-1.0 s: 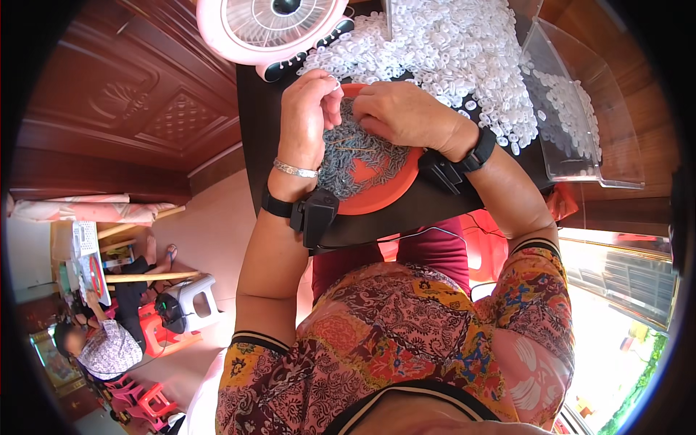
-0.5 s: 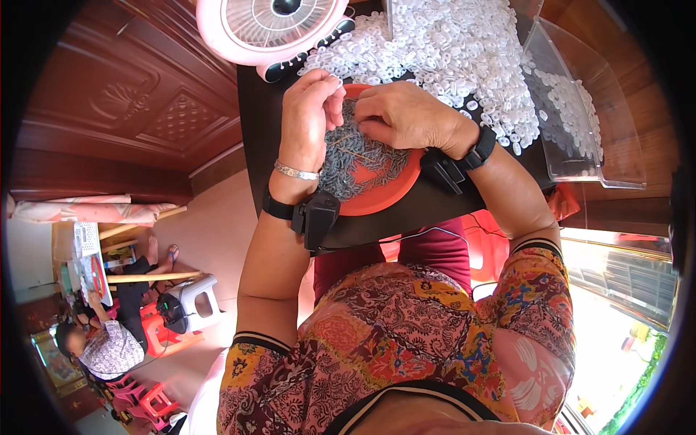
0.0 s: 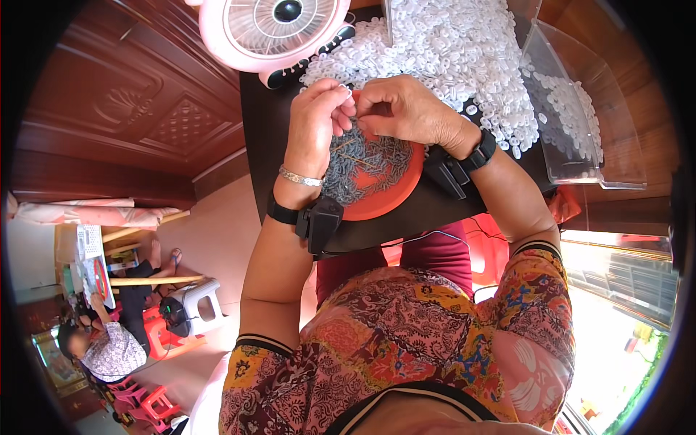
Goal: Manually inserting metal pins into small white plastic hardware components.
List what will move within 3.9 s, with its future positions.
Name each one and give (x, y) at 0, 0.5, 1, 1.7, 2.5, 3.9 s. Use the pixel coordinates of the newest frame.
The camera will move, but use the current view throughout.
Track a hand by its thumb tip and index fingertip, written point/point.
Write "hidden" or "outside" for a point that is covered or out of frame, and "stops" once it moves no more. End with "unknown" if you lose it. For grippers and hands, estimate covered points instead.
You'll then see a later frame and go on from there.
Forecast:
small metal pin: (355, 117) (356, 94) (358, 93) (362, 90) (362, 93) hidden
left hand: (341, 88)/(348, 99) (344, 91)/(353, 100) (351, 94)/(360, 106) (351, 93)/(356, 110) (359, 103)/(359, 115) (347, 96)/(350, 113)
right hand: (369, 126)/(369, 118) (364, 107)/(363, 112) (364, 103)/(365, 110) (371, 92)/(372, 97) (371, 99)/(373, 99) (432, 69)/(432, 67)

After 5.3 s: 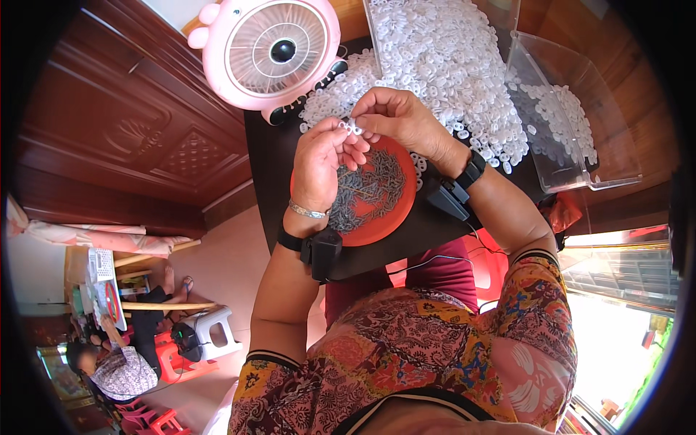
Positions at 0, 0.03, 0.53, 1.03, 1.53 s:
white plastic oval piece: (357, 129) (356, 130) (355, 116) stops

